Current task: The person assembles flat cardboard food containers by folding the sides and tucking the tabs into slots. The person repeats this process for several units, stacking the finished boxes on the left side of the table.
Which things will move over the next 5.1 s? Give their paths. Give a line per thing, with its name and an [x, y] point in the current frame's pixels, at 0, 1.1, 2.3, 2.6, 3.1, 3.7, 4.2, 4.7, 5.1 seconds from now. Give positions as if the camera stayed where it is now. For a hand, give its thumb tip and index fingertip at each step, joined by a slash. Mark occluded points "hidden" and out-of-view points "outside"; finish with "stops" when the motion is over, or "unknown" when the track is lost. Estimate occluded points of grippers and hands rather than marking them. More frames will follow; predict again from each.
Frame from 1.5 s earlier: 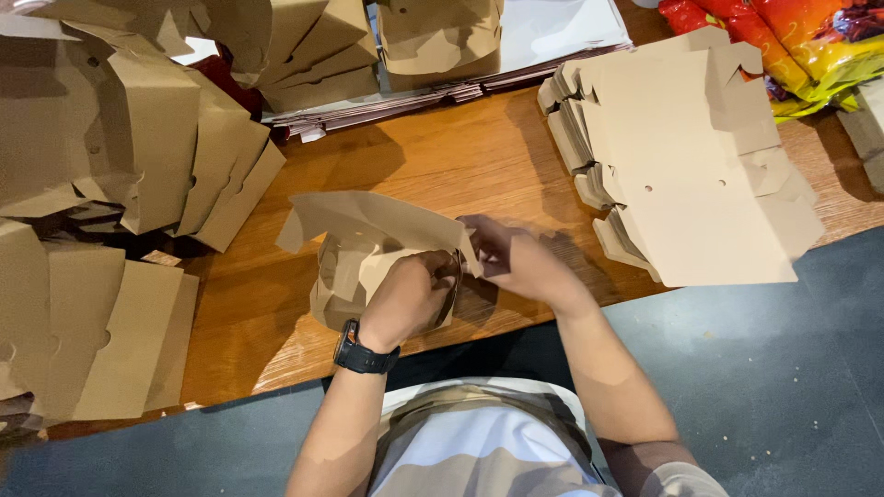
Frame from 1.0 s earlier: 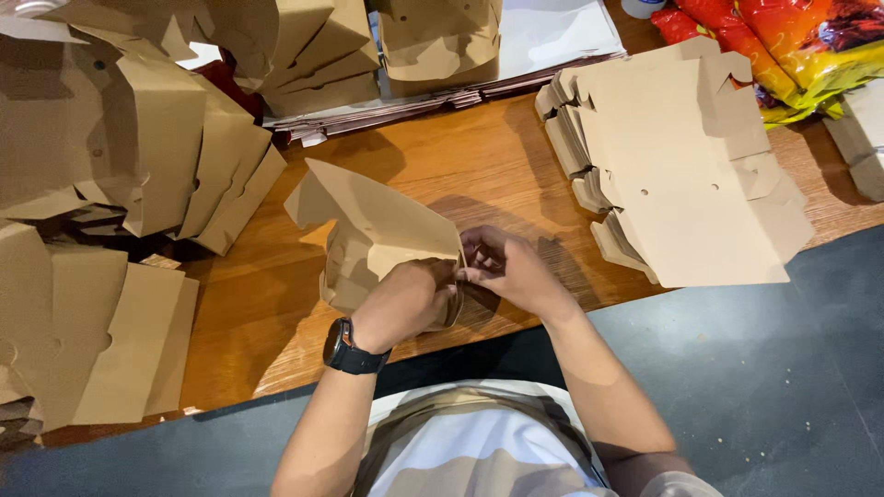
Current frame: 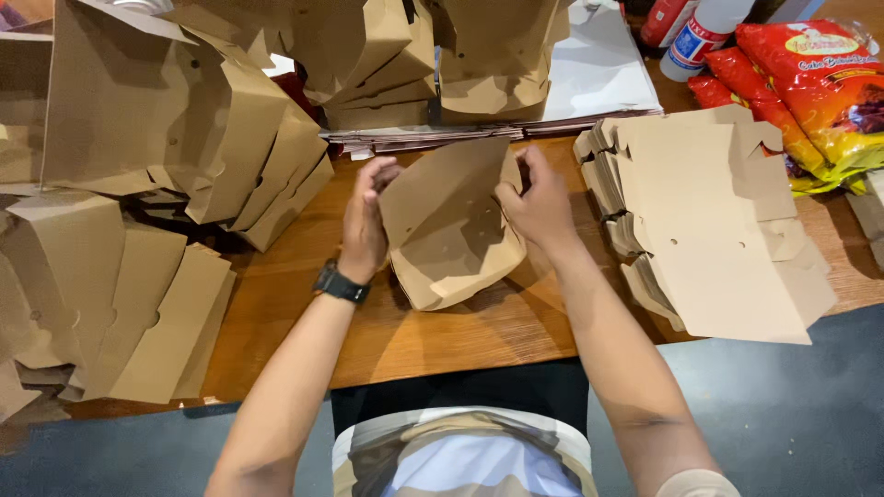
brown cardboard food box: [452, 228] [446, 242] [517, 81] [511, 16] [567, 17] [529, 10] [510, 17] [518, 33] [518, 33]
left hand: [360, 192]/[396, 159] [380, 183]/[388, 192] [394, 130]/[412, 112] [448, 118]/[463, 85] [469, 101]/[484, 81] [467, 123]/[461, 118] [457, 134]/[464, 107] [522, 170]/[507, 177] [661, 299]/[663, 282]
right hand: [501, 190]/[509, 169] [486, 198]/[480, 166] [543, 190]/[541, 179] [537, 97]/[538, 81] [548, 100]/[551, 89] [512, 85]/[511, 74] [493, 100]/[493, 98] [533, 156]/[534, 123] [825, 279]/[841, 262]

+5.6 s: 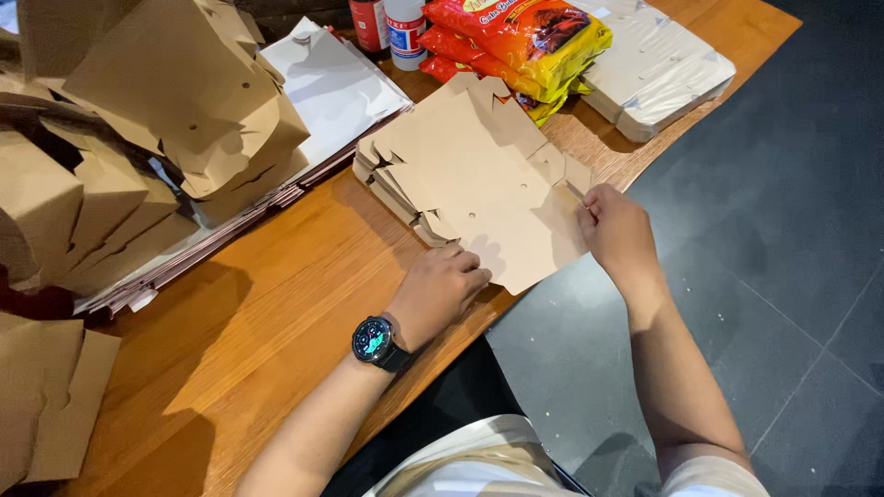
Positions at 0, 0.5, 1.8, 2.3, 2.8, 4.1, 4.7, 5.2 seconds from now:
brown cardboard food box: [483, 186] [538, 137] [265, 345] [277, 343] [280, 362] [247, 368] [242, 371] [251, 371]
left hand: [482, 284]/[482, 283] [346, 255]/[388, 221] [346, 382]/[347, 365] [343, 295]/[329, 333] [345, 269]/[328, 315] [320, 339]/[318, 346] [316, 350]/[308, 342] [318, 342]/[317, 333]
right hand: [579, 214]/[589, 207] [654, 124]/[689, 145] [369, 353]/[377, 354] [387, 322]/[396, 328] [384, 316]/[382, 310] [330, 336]/[332, 337] [322, 335]/[320, 338] [322, 332]/[320, 335]

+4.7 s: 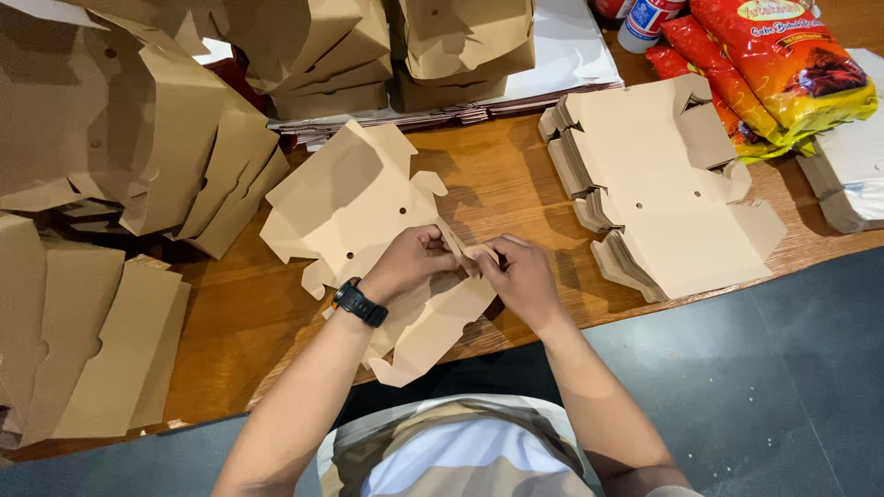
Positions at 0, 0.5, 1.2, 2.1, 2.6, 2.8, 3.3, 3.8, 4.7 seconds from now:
brown cardboard food box: [380, 248] [379, 253] [371, 250] [396, 250] [389, 250] [381, 247] [399, 294] [421, 314] [422, 314]
left hand: [471, 264]/[465, 253] [459, 258]/[458, 250] [461, 249]/[459, 246] [434, 358]/[456, 329] [454, 281]/[453, 279] [454, 272]/[447, 269] [464, 268]/[462, 273] [490, 265]/[494, 264] [489, 266]/[493, 253]
right hand: [478, 254]/[474, 255] [475, 251]/[472, 253] [475, 243]/[475, 248] [493, 210]/[506, 200] [533, 298]/[528, 300] [525, 311]/[526, 326] [520, 277]/[528, 288] [512, 259]/[508, 283] [509, 249]/[508, 289]

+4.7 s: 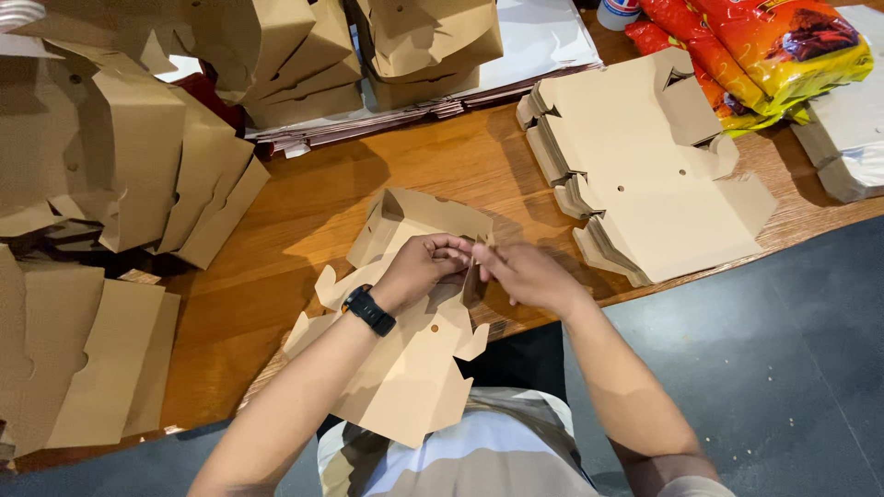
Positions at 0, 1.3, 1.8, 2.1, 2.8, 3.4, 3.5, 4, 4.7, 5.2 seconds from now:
brown cardboard food box: [401, 315] [405, 286] [413, 282] [412, 284] [408, 285] [405, 284] [404, 284] [399, 279] [401, 255] [423, 257]
left hand: [466, 262]/[470, 249] [456, 212]/[449, 207] [466, 247]/[461, 250] [462, 246]/[464, 258] [471, 252]/[464, 261] [462, 247]/[447, 258] [462, 247]/[444, 262] [458, 235]/[448, 253] [460, 258]/[461, 248] [337, 267]/[362, 258]
right hand: [480, 244]/[484, 284] [473, 308]/[496, 296] [481, 264]/[485, 263] [484, 261]/[484, 262] [478, 265]/[481, 262] [466, 261]/[468, 256] [468, 259]/[468, 252] [462, 250]/[465, 247] [465, 249]/[472, 241] [476, 213]/[474, 208]

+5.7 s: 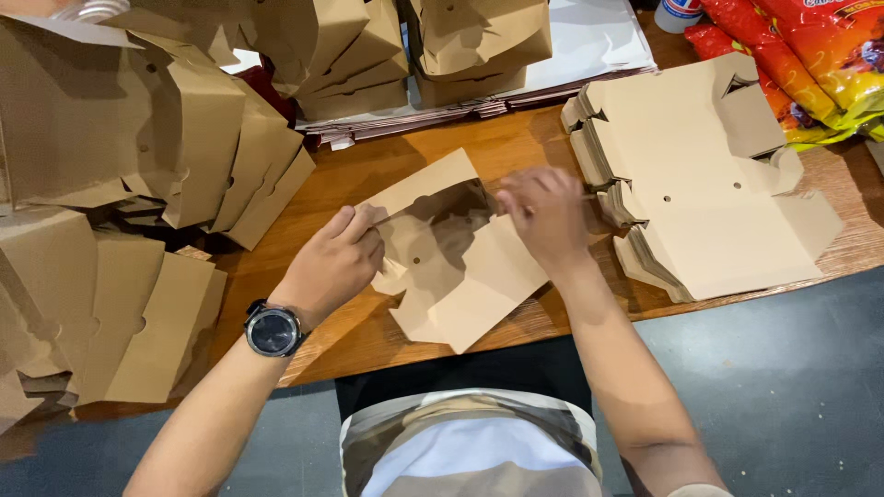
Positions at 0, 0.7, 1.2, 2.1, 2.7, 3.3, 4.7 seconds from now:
brown cardboard food box: [445, 251] [446, 219] [453, 217] [404, 228] [437, 214] [485, 111] outside
left hand: [373, 240]/[375, 243] [421, 310]/[417, 306] [451, 304]/[445, 306] [453, 308]/[459, 298] [380, 292]/[404, 271] [438, 238]/[457, 215] [484, 159]/[493, 148]
right hand: [500, 192]/[502, 188] [476, 280]/[486, 298] [494, 278]/[493, 313] [458, 272]/[476, 300] [461, 335]/[470, 330] [557, 188]/[549, 175] [580, 60]/[573, 28]

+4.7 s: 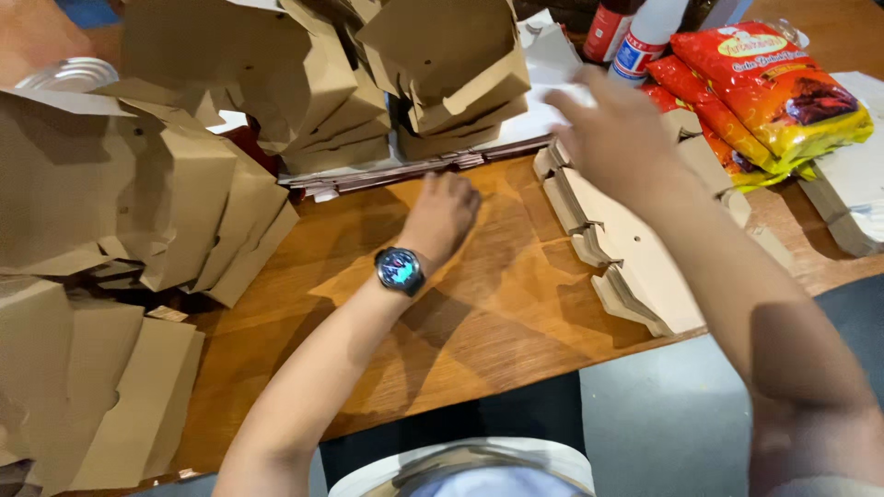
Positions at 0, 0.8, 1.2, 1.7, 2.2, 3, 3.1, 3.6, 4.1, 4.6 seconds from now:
brown cardboard food box: [656, 242] [656, 242] [656, 242] [664, 220] [751, 206] [497, 351] [466, 336] [445, 276] [448, 268] [428, 294]
left hand: [468, 209]/[475, 198] [631, 318]/[631, 312] [626, 312]/[628, 310] [623, 311]/[622, 309] [609, 294]/[645, 250] [397, 432]/[406, 424] [393, 448]/[401, 434] [528, 380]/[509, 346] [554, 269]/[516, 277] [489, 294]/[485, 307]
right hand: [553, 123]/[546, 97] [776, 273]/[798, 251] [771, 271]/[802, 249] [752, 271]/[758, 262] outside [589, 268]/[580, 257] [569, 262]/[559, 251] [551, 324]/[540, 327] [543, 342]/[550, 342] [554, 312]/[553, 314]

